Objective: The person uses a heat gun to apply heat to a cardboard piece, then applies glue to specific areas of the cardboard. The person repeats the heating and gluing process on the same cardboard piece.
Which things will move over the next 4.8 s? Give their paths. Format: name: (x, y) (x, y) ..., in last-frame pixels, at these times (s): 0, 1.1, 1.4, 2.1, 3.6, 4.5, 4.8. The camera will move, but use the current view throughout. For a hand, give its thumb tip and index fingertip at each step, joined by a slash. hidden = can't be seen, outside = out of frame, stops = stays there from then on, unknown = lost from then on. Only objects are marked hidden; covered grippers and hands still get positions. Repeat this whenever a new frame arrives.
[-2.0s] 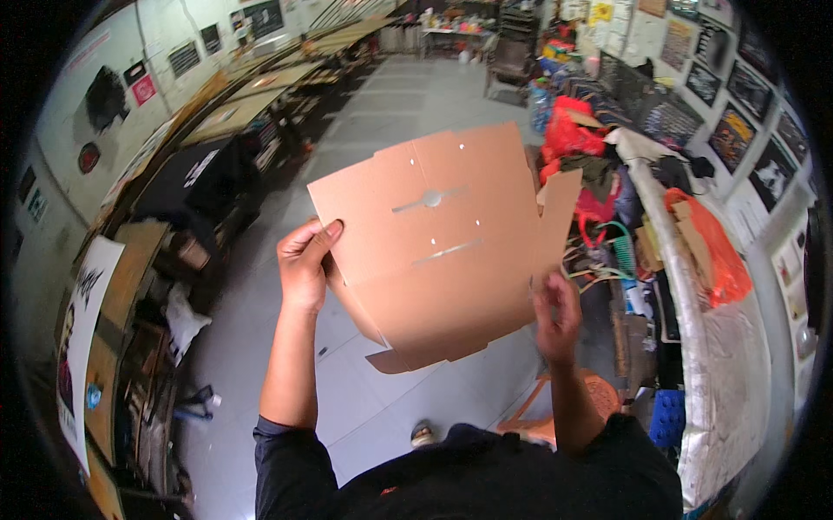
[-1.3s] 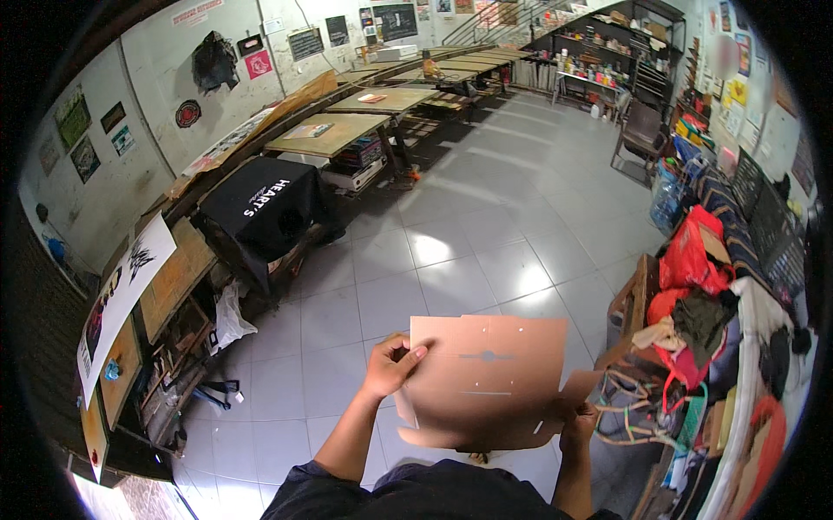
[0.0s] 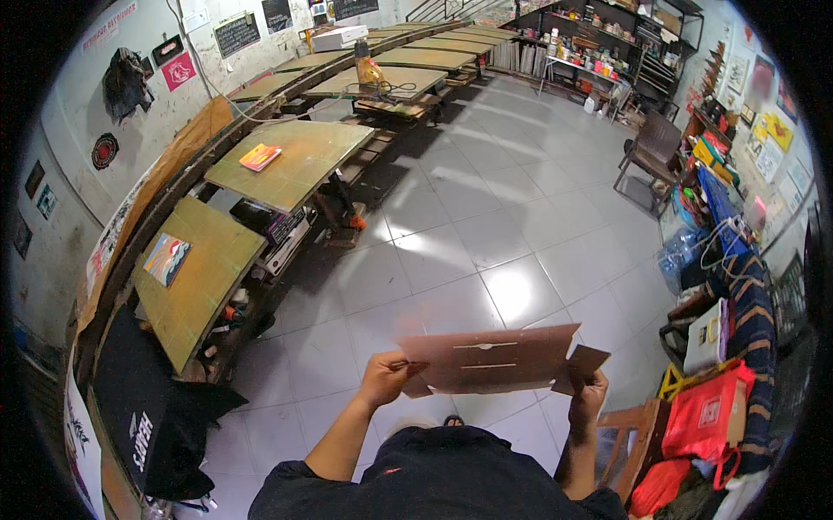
flat die-cut cardboard box blank: (492, 361) (392, 124) (376, 134) (367, 124) (393, 50) stops
yellow and black heat gun: (367, 70) (367, 70) (367, 70) (352, 62) (350, 43) (354, 43) (357, 42)
left hand: (420, 365)/(423, 362) (372, 139)/(368, 138) (364, 146)/(358, 151) (403, 116)/(408, 124) (414, 53)/(420, 56) (411, 53)/(412, 53) (410, 51)/(414, 53)
right hand: (573, 372)/(573, 366) (465, 105)/(465, 107) (388, 74)/(387, 81) (360, 74)/(359, 78) (354, 55)/(349, 54) (357, 54)/(352, 49) (358, 54)/(354, 48)

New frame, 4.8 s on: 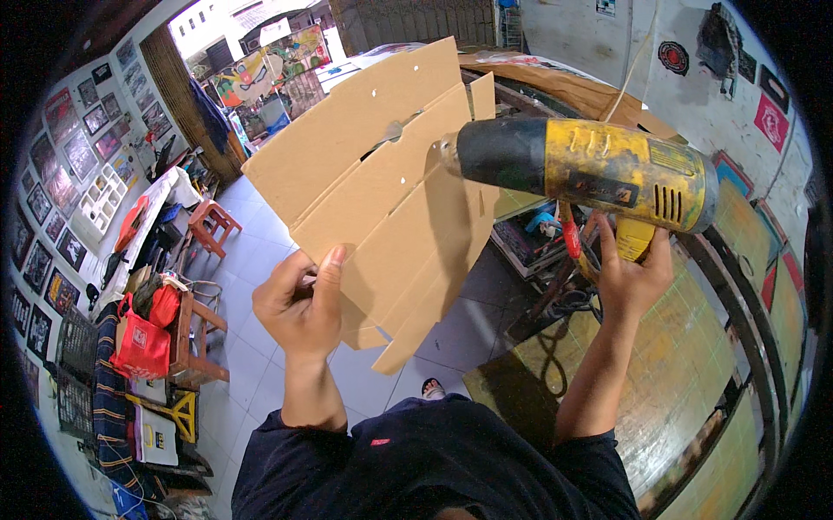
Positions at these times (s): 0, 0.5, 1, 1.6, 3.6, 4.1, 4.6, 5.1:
flat die-cut cardboard box blank: (385, 205) (371, 226) (359, 240) (382, 225) (349, 226) (356, 217) (368, 227) (423, 238)
yellow and black heat gun: (588, 169) (615, 163) (735, 310) (773, 244) (567, 207) (566, 201) (581, 197) (629, 189)
left hand: (336, 250)/(328, 258) (309, 265)/(311, 272) (302, 272)/(305, 268) (338, 254)/(338, 264) (335, 270)/(331, 283) (338, 267)/(335, 275) (348, 272)/(345, 280) (382, 286)/(377, 290)
right hand: (605, 218)/(641, 210) (610, 211)/(632, 211) (732, 282)/(727, 281) (728, 291)/(757, 301) (592, 249)/(626, 235) (590, 250)/(619, 241) (604, 246)/(643, 233) (637, 248)/(673, 247)

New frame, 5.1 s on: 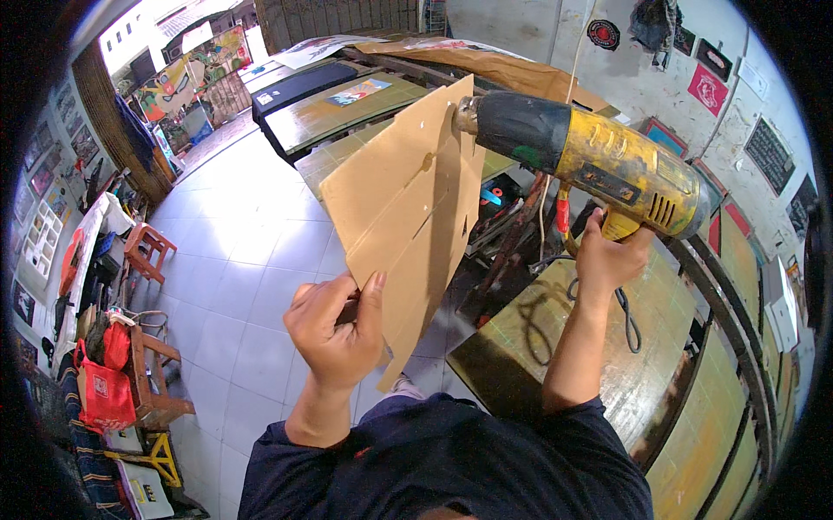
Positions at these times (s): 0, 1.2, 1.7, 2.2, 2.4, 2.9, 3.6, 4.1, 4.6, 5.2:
flat die-cut cardboard box blank: (410, 221) (394, 206) (385, 218) (335, 235) (308, 253) (268, 265) (221, 243) (241, 197) (212, 203) (158, 215)
yellow and black heat gun: (592, 159) (557, 162) (548, 162) (603, 193) (635, 218) (670, 253) (674, 272) (636, 242) hidden hidden
left hand: (373, 278)/(368, 283) (368, 252)/(360, 259) (358, 261)/(352, 270) (299, 273)/(299, 289) (272, 286)/(272, 309) (216, 305)/(219, 309) (181, 274)/(183, 278) (202, 213)/(206, 211) (200, 213)/(198, 214) (151, 228)/(151, 231)
right hand: (602, 210)/(636, 207) (578, 210)/(615, 194) (567, 208)/(608, 192) (594, 215)/(584, 220) (623, 230)/(610, 233) (658, 258)/(646, 258) (678, 293)/(669, 295) (525, 157)/(533, 155) (510, 118)/(514, 116) (269, 97)/(271, 100)

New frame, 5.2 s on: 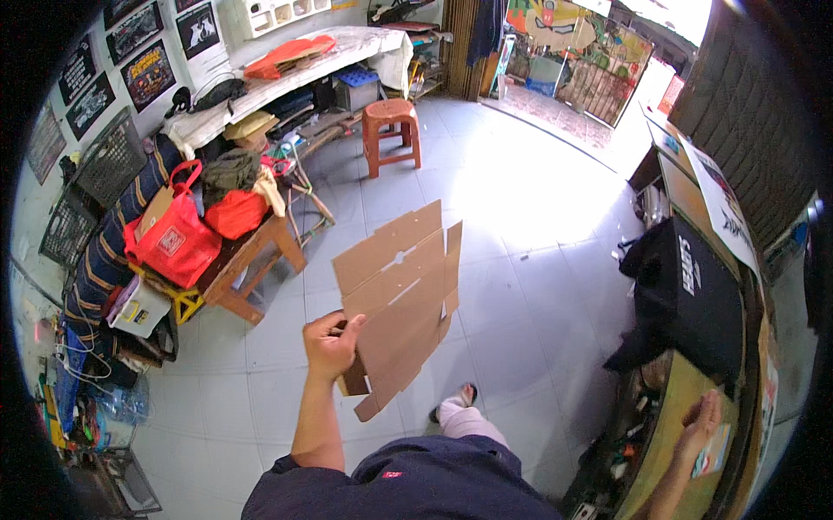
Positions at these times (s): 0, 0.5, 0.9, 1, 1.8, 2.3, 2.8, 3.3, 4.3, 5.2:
flat die-cut cardboard box blank: (400, 302) (404, 138) (405, 83) (413, 67) (421, 42) outside (371, 16) (359, 28) (363, 27) (370, 30)
small cardboard glue applicator strip: hidden (582, 69) (500, 21) (495, 13) outside (473, 22) hidden hidden (396, 28) (380, 19)
left hand: (360, 317)/(357, 322) (377, 151)/(374, 159) (386, 92)/(384, 97) (395, 73)/(394, 78) (408, 43)/(407, 45) outside (360, 17)/(358, 20) (346, 26)/(343, 29) (351, 24)/(344, 22) (365, 33)/(362, 33)
right hand: (711, 400)/(704, 400) (589, 67)/(575, 78) (498, 20)/(489, 31) (491, 9)/(487, 23) outside/(457, 3) (473, 22)/(472, 26) (460, 26)/(461, 29) (435, 25)/(436, 29) (397, 29)/(398, 29) (382, 20)/(380, 19)

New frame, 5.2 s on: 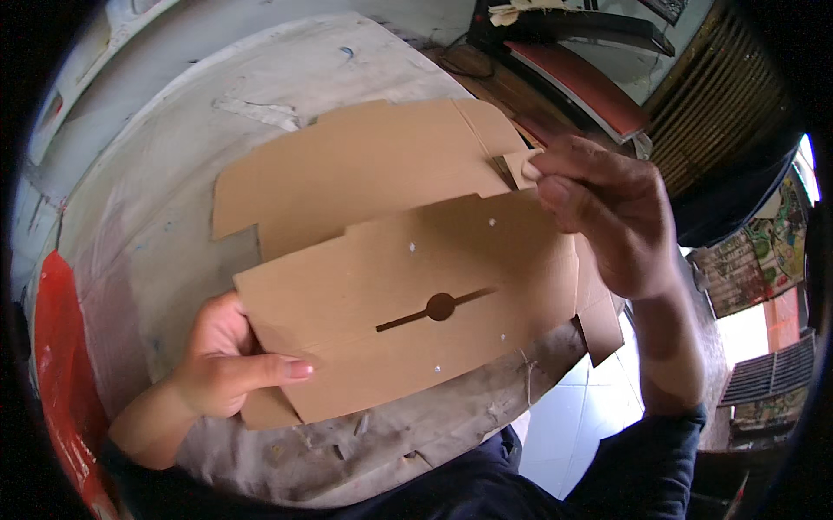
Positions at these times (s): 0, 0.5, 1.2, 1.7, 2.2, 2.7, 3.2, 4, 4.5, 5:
flat die-cut cardboard box blank: (397, 253) (398, 254) (396, 254) (395, 252) (393, 250) (393, 250) (394, 250) (370, 283) (396, 260) (393, 241)
small cardboard glue applicator strip: (531, 170) (505, 218) (499, 226) (495, 226) (493, 225) (496, 225) (516, 218) (517, 201) (518, 187) (503, 216)
left hand: (305, 370)/(309, 289) (297, 342)/(294, 280) (296, 343)/(288, 276) unknown
right hand: (545, 198)/(532, 174) (522, 226)/(520, 216) (521, 228)/(520, 221) (519, 228)/(515, 218) (518, 229)/(514, 219) (522, 230)/(518, 219) (534, 224)/(531, 215) (546, 197)/(540, 182) (547, 204)/(528, 180) (527, 222)/(522, 212)

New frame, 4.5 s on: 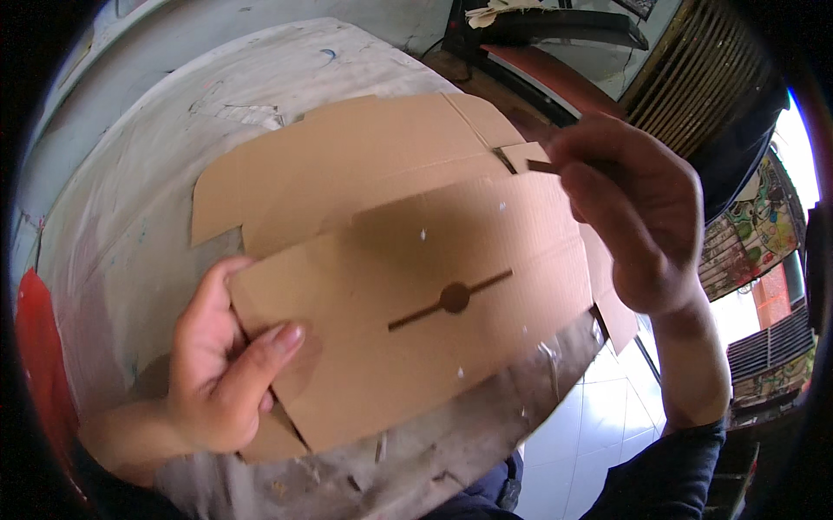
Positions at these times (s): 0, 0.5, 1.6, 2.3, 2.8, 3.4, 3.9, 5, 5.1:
flat die-cut cardboard box blank: (404, 260) (392, 243) (391, 246) (390, 248) (391, 249) (392, 248) (394, 242) (365, 248) (367, 245)
small cardboard glue applicator strip: (543, 166) (515, 206) (498, 228) (491, 227) (490, 228) (493, 226) (492, 225) (494, 229) (501, 227)
left hand: (288, 324)/(271, 265) (276, 343)/(256, 300) (269, 338)/(225, 284) (266, 348)/(230, 281) (264, 350)/(222, 280) (270, 343)/(222, 279) (271, 346)/(238, 276) (294, 336)/(285, 253) (296, 340)/(283, 255)
right hand: (577, 182)/(552, 159) (542, 210)/(535, 200) (523, 230)/(518, 215) (516, 229)/(512, 215) (518, 230)/(512, 217) (519, 229)/(514, 214) (518, 228)/(513, 214) (511, 233)/(505, 210) (523, 234)/(522, 211)

